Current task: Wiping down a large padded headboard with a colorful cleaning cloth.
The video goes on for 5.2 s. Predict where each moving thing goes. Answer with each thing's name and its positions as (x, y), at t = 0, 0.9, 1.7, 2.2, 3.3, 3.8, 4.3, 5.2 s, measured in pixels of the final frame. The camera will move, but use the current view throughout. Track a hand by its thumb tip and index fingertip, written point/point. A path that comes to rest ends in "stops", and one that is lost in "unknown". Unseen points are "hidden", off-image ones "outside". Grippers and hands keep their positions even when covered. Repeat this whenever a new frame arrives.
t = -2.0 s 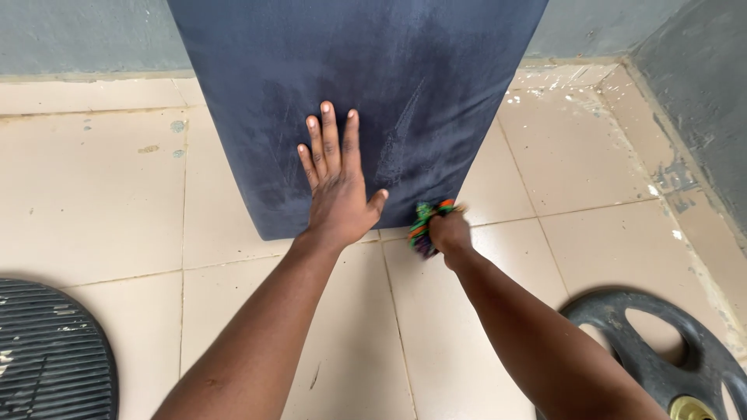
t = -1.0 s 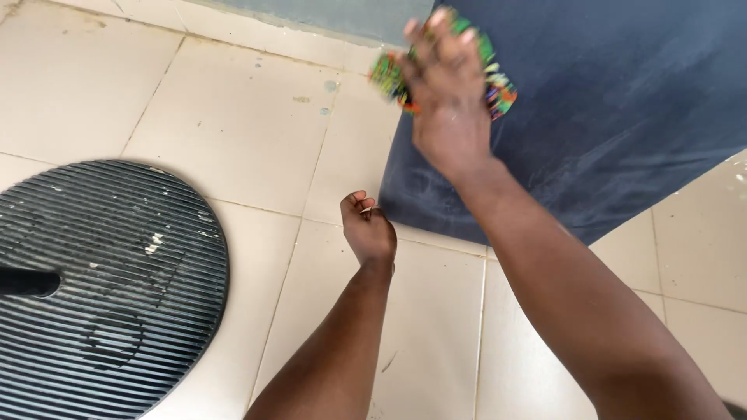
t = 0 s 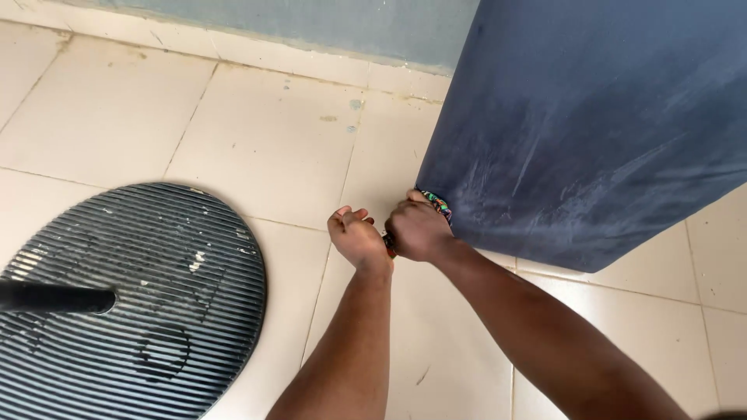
colorful patterned cleaning cloth: (430, 210) (422, 207) (412, 177) (384, 176) (375, 196) (385, 207) stops
left hand: (348, 207)/(351, 201) (353, 195)/(357, 189) (382, 170)/(404, 172) (385, 189)/(389, 184) (370, 186)/(360, 180) (385, 213)/(375, 196) (382, 208)/(383, 205) (371, 216)/(372, 203)
right hand: (399, 226)/(403, 227) (415, 231)/(407, 210) (443, 186)/(430, 172) (497, 183)/(483, 162) (491, 186)/(481, 172) (491, 183)/(485, 171) (492, 182)/(486, 171) (487, 186)/(481, 177)

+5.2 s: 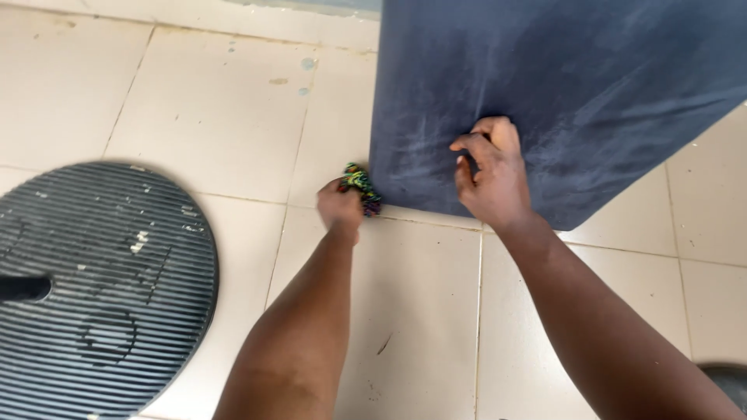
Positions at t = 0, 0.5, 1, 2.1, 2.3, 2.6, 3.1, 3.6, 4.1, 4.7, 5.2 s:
colorful patterned cleaning cloth: (360, 188) (367, 189) (352, 182) (484, 201) (474, 200) (399, 211) (516, 211) (445, 217) (604, 211) (600, 193) (589, 185)
left hand: (348, 195)/(348, 180) (357, 195)/(357, 187) (347, 187)/(339, 176) (484, 214)/(478, 207) (475, 223)/(480, 212) (377, 225)/(380, 215) (442, 198)/(439, 187) (455, 179)/(449, 188) (479, 178)/(474, 188) (505, 220)/(492, 211) (510, 218)/(496, 209)
right hand: (463, 160)/(456, 150) (461, 162)/(454, 152) (471, 162)/(461, 149) (486, 189)/(494, 195) (474, 200)/(474, 198) (398, 217)/(393, 216) (536, 218)/(543, 211) (457, 207)/(449, 205) (611, 200)/(613, 199) (594, 197)/(610, 188) (616, 184)/(606, 169)

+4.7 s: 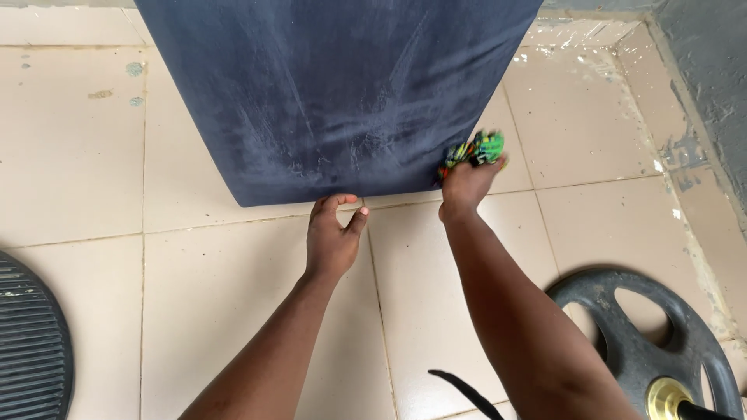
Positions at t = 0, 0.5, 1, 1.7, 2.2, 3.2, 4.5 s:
colorful patterned cleaning cloth: (473, 154) (457, 149) (399, 213) (490, 128) (443, 161) (319, 304) hidden
left hand: (367, 209)/(355, 200) (373, 206)/(360, 196) (356, 204)/(343, 195) (367, 186)/(361, 183) (351, 220)/(347, 215) (145, 225)/(168, 257) unknown
right hand: (467, 160)/(482, 146) (481, 144)/(470, 128) (412, 210)/(422, 186) (501, 125)/(497, 105) (441, 175)/(464, 155) (323, 289)/(304, 275) unknown

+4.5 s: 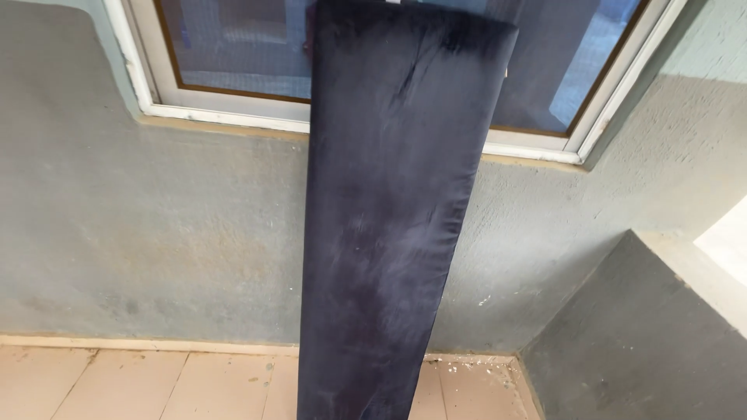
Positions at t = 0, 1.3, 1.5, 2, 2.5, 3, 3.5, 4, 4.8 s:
colorful patterned cleaning cloth: hidden (379, 285) (424, 207) outside outside outside outside outside outside

